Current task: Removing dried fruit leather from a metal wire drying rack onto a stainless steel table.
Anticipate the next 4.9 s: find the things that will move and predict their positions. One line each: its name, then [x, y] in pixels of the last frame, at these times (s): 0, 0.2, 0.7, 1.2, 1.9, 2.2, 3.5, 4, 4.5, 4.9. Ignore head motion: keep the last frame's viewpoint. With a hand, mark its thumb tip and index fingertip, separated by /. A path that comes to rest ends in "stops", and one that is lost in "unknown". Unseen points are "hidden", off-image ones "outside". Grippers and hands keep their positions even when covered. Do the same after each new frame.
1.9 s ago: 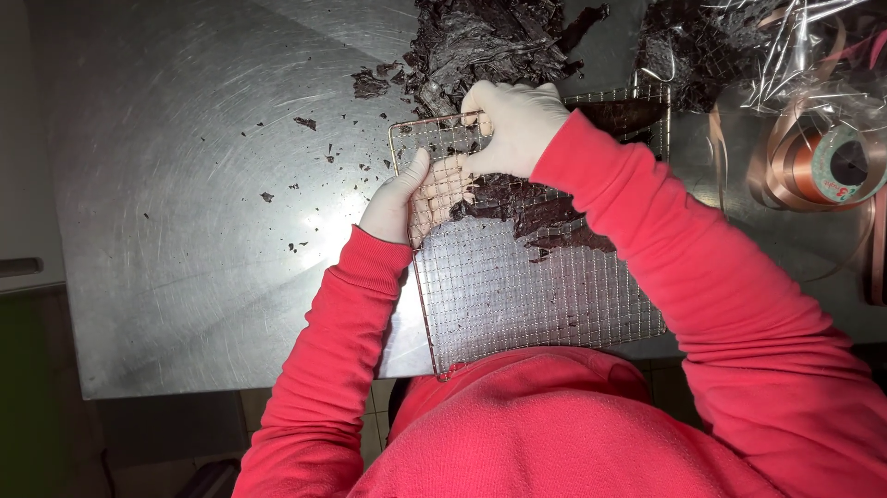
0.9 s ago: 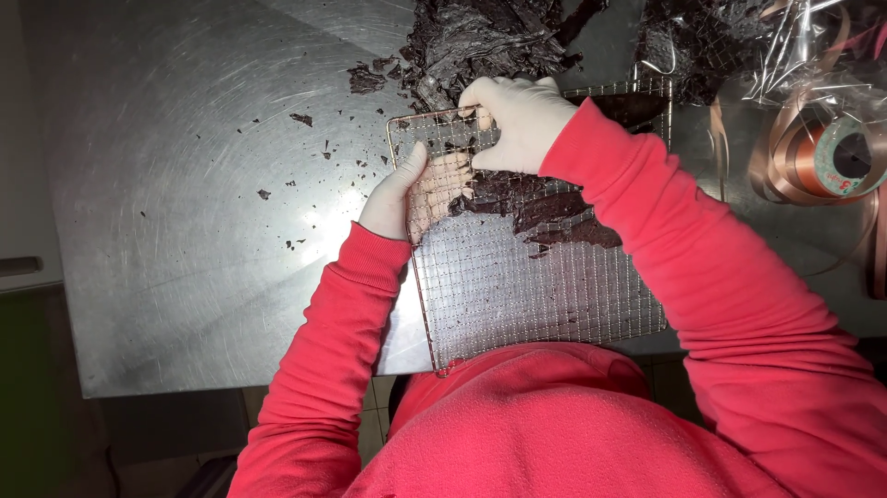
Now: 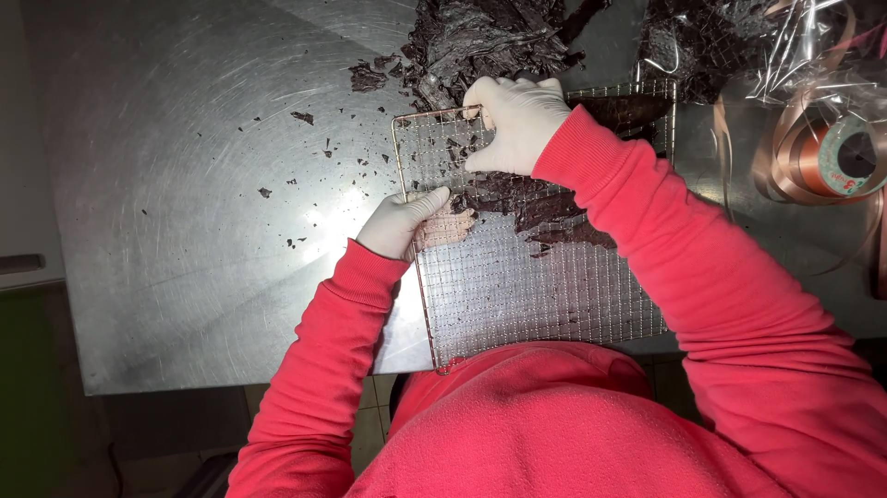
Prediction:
metal wire drying rack: [541, 224] [540, 222] [535, 224] [535, 224] [539, 221] [537, 221] [526, 213] [541, 211] [549, 206] [549, 211]
left hand: [441, 188]/[453, 194] [441, 193]/[452, 203] [438, 192]/[451, 200] [441, 192]/[453, 204] [441, 189]/[458, 197] [441, 188]/[459, 198] [422, 170]/[444, 184] [423, 164]/[445, 179] [435, 172]/[451, 186] [431, 177]/[446, 189]
right hand: [471, 169]/[476, 100] [470, 169]/[472, 104] [461, 220]/[450, 198] [465, 209]/[456, 195] [469, 211]/[474, 201] [478, 215]/[477, 204] [691, 31]/[672, 24] [709, 70]/[674, 70] [711, 68]/[670, 74] [716, 67]/[682, 62]

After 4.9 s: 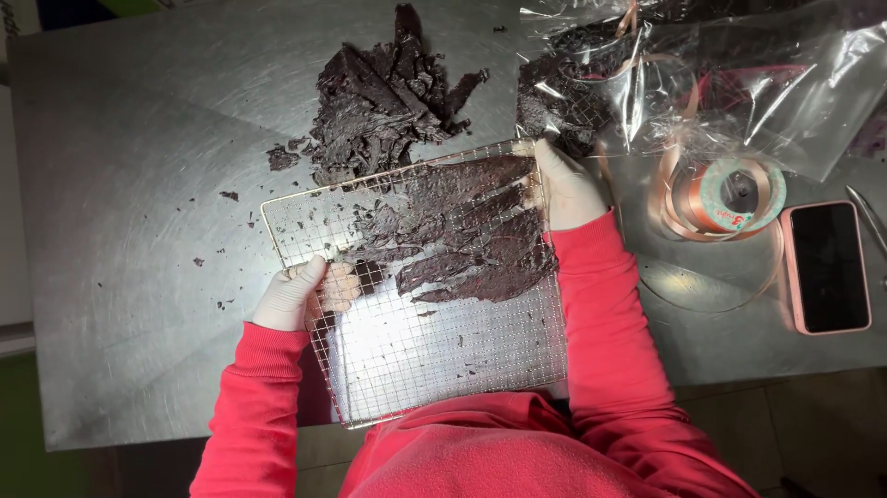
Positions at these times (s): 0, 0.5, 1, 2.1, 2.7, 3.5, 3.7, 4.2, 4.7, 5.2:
left hand: [316, 259]/[342, 266] [294, 262]/[319, 253] [294, 259]/[317, 257] [290, 263]/[314, 262] [290, 267]/[314, 266] stops
right hand: [548, 141]/[527, 137] [546, 129]/[511, 149] [532, 142]/[492, 154] [530, 191]/[503, 204] [538, 202]/[513, 215] [543, 201]/[522, 215] [546, 203]/[524, 217] [551, 201]/[532, 216] [552, 197]/[536, 213] [556, 196]/[541, 212]

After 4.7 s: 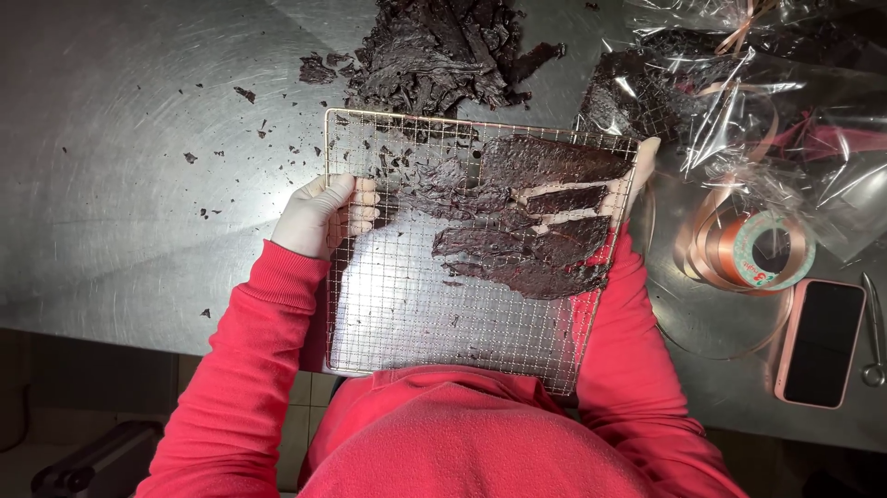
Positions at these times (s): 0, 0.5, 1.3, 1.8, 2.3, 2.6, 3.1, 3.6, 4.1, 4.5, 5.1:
broad dark fruit leather strip: [552, 162] [552, 162] [552, 162] [552, 162] [552, 162] [524, 158] [525, 196] outside [433, 6] stops
right hand: [608, 195]/[579, 204] [611, 196]/[583, 206] [637, 144]/[605, 162] [640, 122]/[605, 120] [523, 161]/[520, 120] [520, 156]/[532, 131] [538, 190]/[545, 181] outside [487, 98]/[482, 70] [431, 143]/[459, 155] [433, 147]/[457, 163]

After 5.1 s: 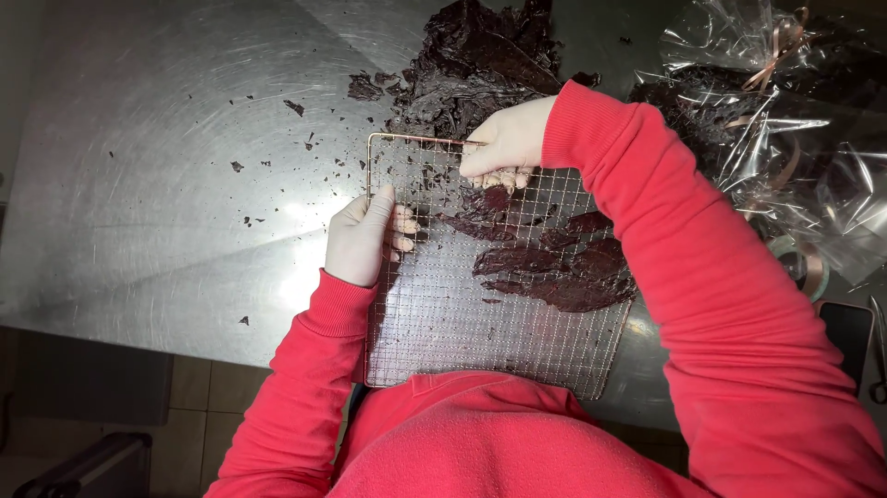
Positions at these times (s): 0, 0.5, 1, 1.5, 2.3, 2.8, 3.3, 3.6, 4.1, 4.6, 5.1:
metal wire drying rack: [496, 267] [496, 267] [497, 269] [499, 270] [501, 277] [499, 281] [510, 278] stops
left hand: [385, 189]/[399, 211] [386, 189]/[401, 211] [387, 188]/[401, 211] [388, 191]/[402, 214] [389, 194]/[403, 217] [390, 224]/[440, 222] [392, 221]/[440, 234] [393, 221]/[445, 234] [402, 233]/[447, 244] [401, 231]/[451, 242] [405, 230]/[456, 221]
right hand: [464, 173]/[484, 187] [455, 181]/[477, 190] [454, 180]/[467, 186] [458, 183]/[474, 190] [458, 189]/[477, 200] [470, 155]/[471, 105] [472, 261]/[463, 227] [475, 256]/[465, 230] [483, 248]/[471, 232] [487, 226]/[475, 215] [514, 138]/[502, 109]

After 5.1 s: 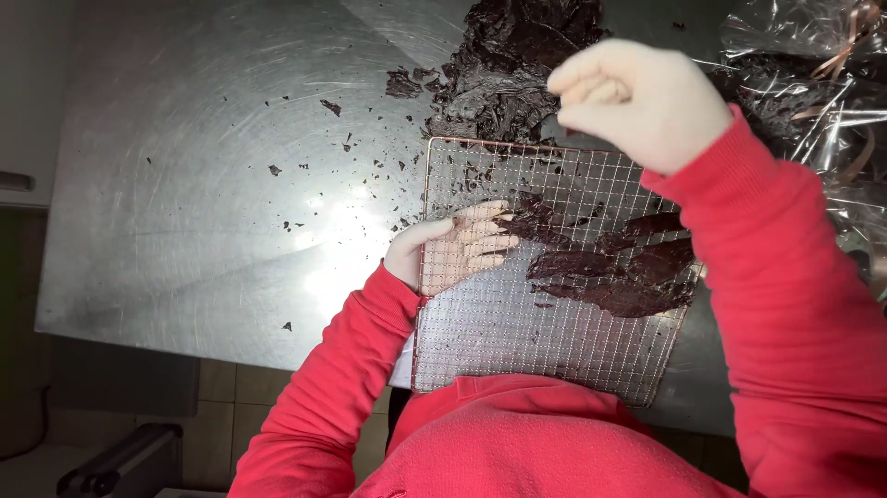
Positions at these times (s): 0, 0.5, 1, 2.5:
left hand: [449, 219]/[498, 209] [444, 225]/[500, 209] [441, 237]/[508, 215] [445, 212]/[501, 215]
right hand: [565, 123]/[552, 93] [554, 129]/[541, 112] [532, 225]/[527, 202] [516, 240]/[500, 219]

